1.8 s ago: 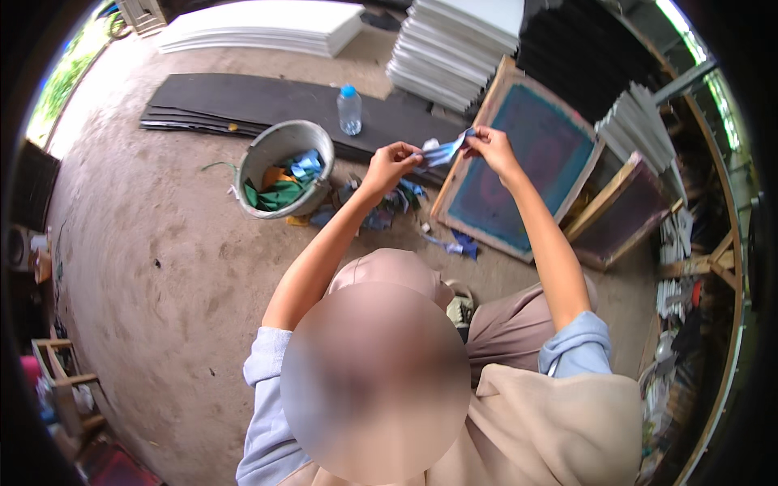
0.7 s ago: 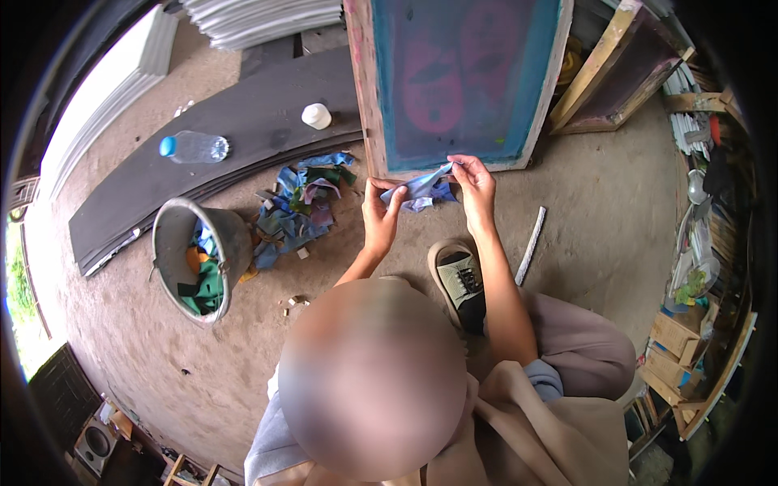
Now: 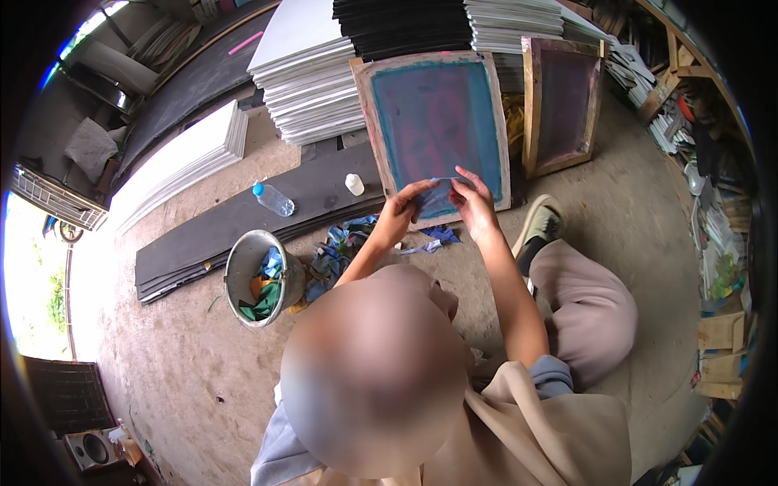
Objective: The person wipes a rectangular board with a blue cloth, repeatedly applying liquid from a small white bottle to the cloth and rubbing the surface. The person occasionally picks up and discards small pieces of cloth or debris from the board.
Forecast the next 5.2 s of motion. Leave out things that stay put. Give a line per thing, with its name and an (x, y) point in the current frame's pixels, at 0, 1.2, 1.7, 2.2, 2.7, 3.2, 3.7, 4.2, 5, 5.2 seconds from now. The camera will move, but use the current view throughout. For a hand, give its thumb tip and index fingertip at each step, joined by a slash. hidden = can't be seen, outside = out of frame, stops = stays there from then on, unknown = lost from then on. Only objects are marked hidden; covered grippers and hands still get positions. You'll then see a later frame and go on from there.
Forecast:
small light blue cloth: (435, 198) (402, 197) (425, 190) (446, 203) (451, 206) (432, 218) (402, 199) (484, 134) (463, 105) (458, 121)
small white bottle: (354, 183) (351, 187) (402, 193) (438, 199) (449, 200) (423, 214) (359, 185) (359, 176) stops
left hand: (414, 208)/(434, 183) (363, 190)/(351, 178) (412, 206)/(405, 184) (434, 213)/(434, 189) (435, 203)/(437, 194) (421, 222)/(415, 206) (369, 183)/(360, 175) (375, 193)/(357, 183) (391, 181)/(380, 169) (390, 181)/(380, 169)
right hand: (455, 181)/(456, 170) (407, 189)/(406, 187) (427, 188)/(426, 184) (456, 203)/(451, 196) (462, 204)/(457, 198) (440, 213)/(434, 208) (418, 189)/(413, 188) (486, 137)/(485, 129) (465, 108)/(461, 103) (460, 131)/(459, 126)

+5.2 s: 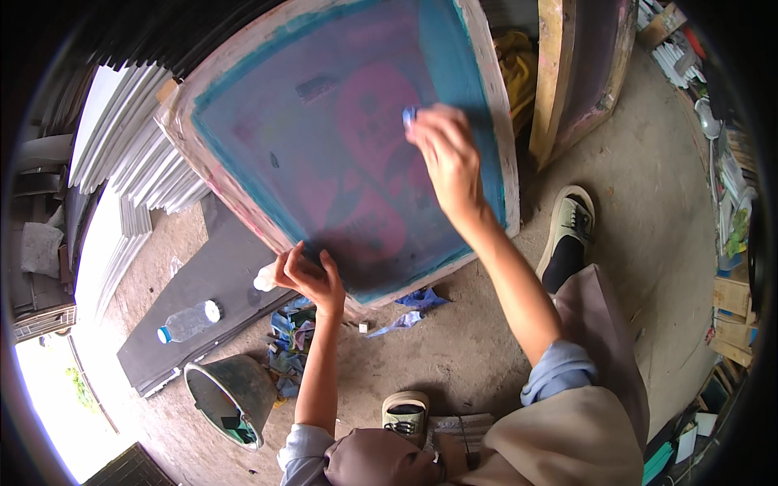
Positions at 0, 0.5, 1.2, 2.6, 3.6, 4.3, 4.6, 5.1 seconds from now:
small light blue cloth: (410, 117) (412, 141) (439, 190) (431, 83) (428, 230) (437, 158) (421, 215) (450, 228)
left hand: (321, 250)/(298, 243) (324, 246)/(300, 238) (325, 247)/(303, 240) (337, 245)/(318, 237) (326, 247)/(305, 239) (312, 247)/(292, 235) stops
right hand: (419, 137)/(415, 130) (421, 150)/(419, 147) (444, 191)/(443, 191) (430, 98)/(428, 97) (433, 222)/(424, 220) (444, 170)/(443, 165) (428, 221)/(422, 219) (460, 220)/(459, 218)

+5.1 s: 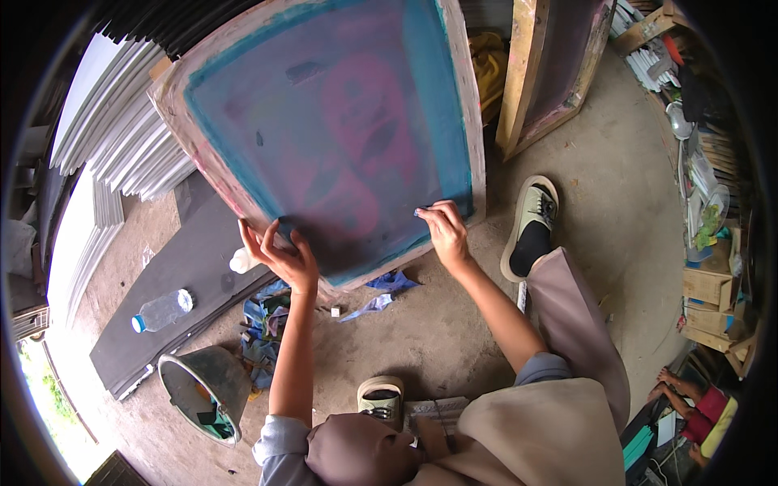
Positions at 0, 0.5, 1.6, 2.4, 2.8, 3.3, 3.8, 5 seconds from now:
small light blue cloth: (419, 213) (413, 223) (395, 207) (388, 78) hidden hidden hidden hidden
right hand: (430, 205)/(429, 202) (422, 213)/(421, 213) (395, 199)/(383, 197) (396, 96)/(393, 79) (358, 204)/(336, 180) (350, 175)/(336, 144) (406, 46)/(396, 6) (397, 144)/(437, 110)

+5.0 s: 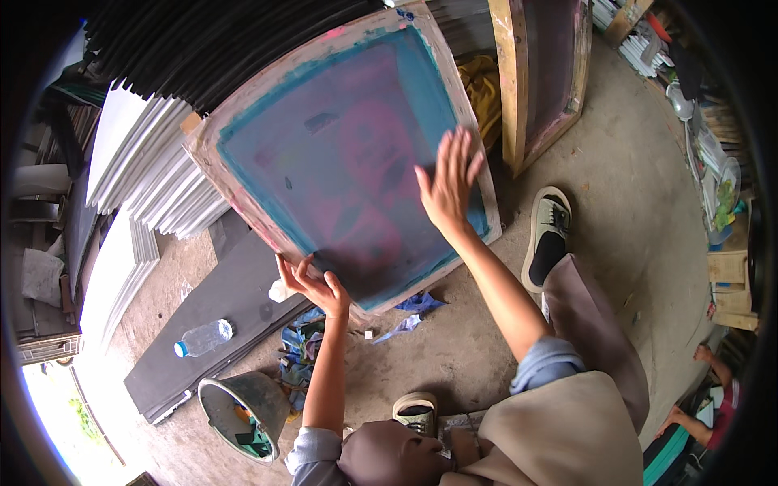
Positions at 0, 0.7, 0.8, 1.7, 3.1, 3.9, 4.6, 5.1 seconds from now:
small light blue cloth: hidden (431, 183) (437, 172) (422, 199) (372, 251) hidden hidden hidden
wood-framed blue and pink printing screen: (353, 168) (353, 168) (353, 168) (353, 168) (353, 168) (353, 168) (363, 174) (348, 60)
left hand: (327, 268)/(305, 255) (329, 270)/(307, 254) (329, 270)/(306, 255) (332, 268)/(306, 256) (303, 270)/(288, 246) (313, 263)/(286, 246) (294, 242)/(307, 246) (182, 245)/(211, 191)
right hand: (410, 175)/(443, 139) (445, 184)/(441, 171) (449, 175)/(442, 161) (405, 225)/(408, 196) (376, 272)/(351, 263) (427, 296)/(434, 270) (487, 136)/(479, 137) (660, 53)/(614, 33)

